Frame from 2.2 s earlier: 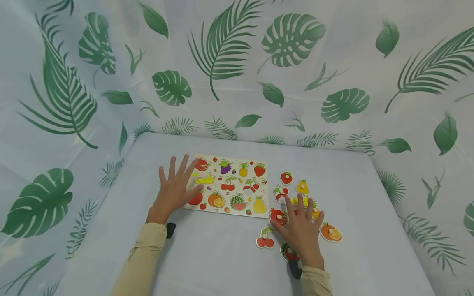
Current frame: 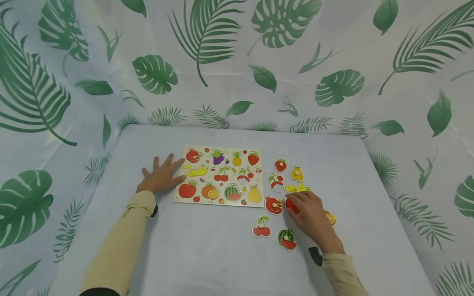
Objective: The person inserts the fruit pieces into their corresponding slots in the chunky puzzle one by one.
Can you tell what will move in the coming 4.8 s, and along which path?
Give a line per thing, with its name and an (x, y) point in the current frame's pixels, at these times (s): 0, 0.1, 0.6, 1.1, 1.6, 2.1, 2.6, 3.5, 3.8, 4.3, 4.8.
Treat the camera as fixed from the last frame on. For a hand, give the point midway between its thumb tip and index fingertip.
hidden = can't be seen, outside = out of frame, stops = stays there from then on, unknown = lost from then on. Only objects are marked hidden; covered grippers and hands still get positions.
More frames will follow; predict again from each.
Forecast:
red pomegranate puzzle piece: (274, 206) (274, 206) (272, 205) (272, 205) (274, 200) (267, 192) (254, 181) (220, 157) (210, 155) (197, 152) (190, 153)
right hand: (294, 204) (290, 205) (279, 207) (278, 206) (281, 201) (273, 190) (261, 180) (228, 156) (218, 153) (205, 149) (198, 146)

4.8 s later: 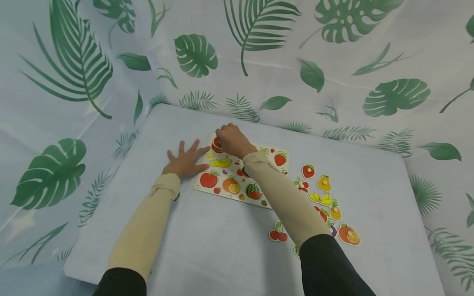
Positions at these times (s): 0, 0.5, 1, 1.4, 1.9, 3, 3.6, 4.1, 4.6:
right hand: (227, 138) (225, 141) (225, 143) (224, 143) (224, 144) (242, 143) (265, 151) (294, 161) (319, 168)

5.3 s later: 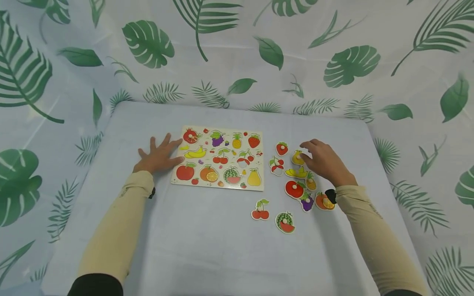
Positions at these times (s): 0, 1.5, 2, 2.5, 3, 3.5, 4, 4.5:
purple grape puzzle piece: (307, 202) (307, 202) (306, 203) (306, 204) (311, 207) (305, 199) (299, 193) (292, 184)
right hand: (308, 153) (313, 183) (313, 200) (314, 201) (320, 205) (313, 199) (307, 193) (301, 184)

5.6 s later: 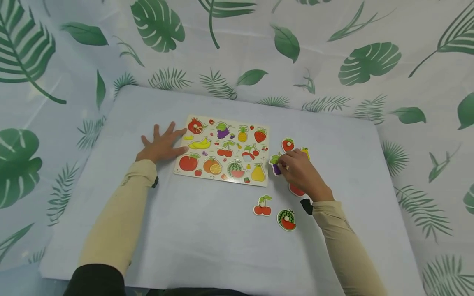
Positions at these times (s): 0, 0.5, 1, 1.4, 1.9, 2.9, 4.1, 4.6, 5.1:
purple grape puzzle piece: (277, 166) (268, 159) (259, 153) (251, 148) (241, 143) (226, 136) (221, 134) stops
right hand: (286, 166) (277, 159) (268, 153) (260, 148) (250, 143) (237, 134) (231, 132) stops

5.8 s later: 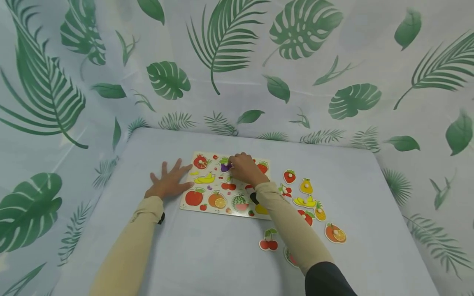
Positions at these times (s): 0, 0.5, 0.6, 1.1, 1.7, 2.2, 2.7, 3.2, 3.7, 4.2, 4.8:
yellow pineapple puzzle piece: (320, 212) (320, 212) (320, 212) (320, 212) (320, 212) (320, 212) (320, 212) (320, 211) (324, 211) (325, 209) (305, 195)
right hand: (238, 166) (253, 165) (257, 166) (283, 171) (308, 184) (323, 200) (325, 211) (324, 212) (329, 213) (330, 210) (311, 196)

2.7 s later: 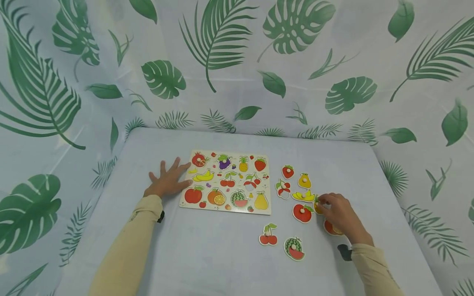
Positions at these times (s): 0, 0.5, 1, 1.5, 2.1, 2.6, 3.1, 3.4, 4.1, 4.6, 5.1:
yellow pineapple puzzle piece: (318, 206) (319, 206) (322, 206) (324, 203) (304, 190) (284, 181) (268, 175) (261, 171) (252, 167) (246, 165) (241, 163)
right hand: (323, 205) (322, 206) (328, 207) (328, 204) (309, 191) (291, 182) (276, 175) (268, 172) (258, 166) (253, 164) (249, 160)

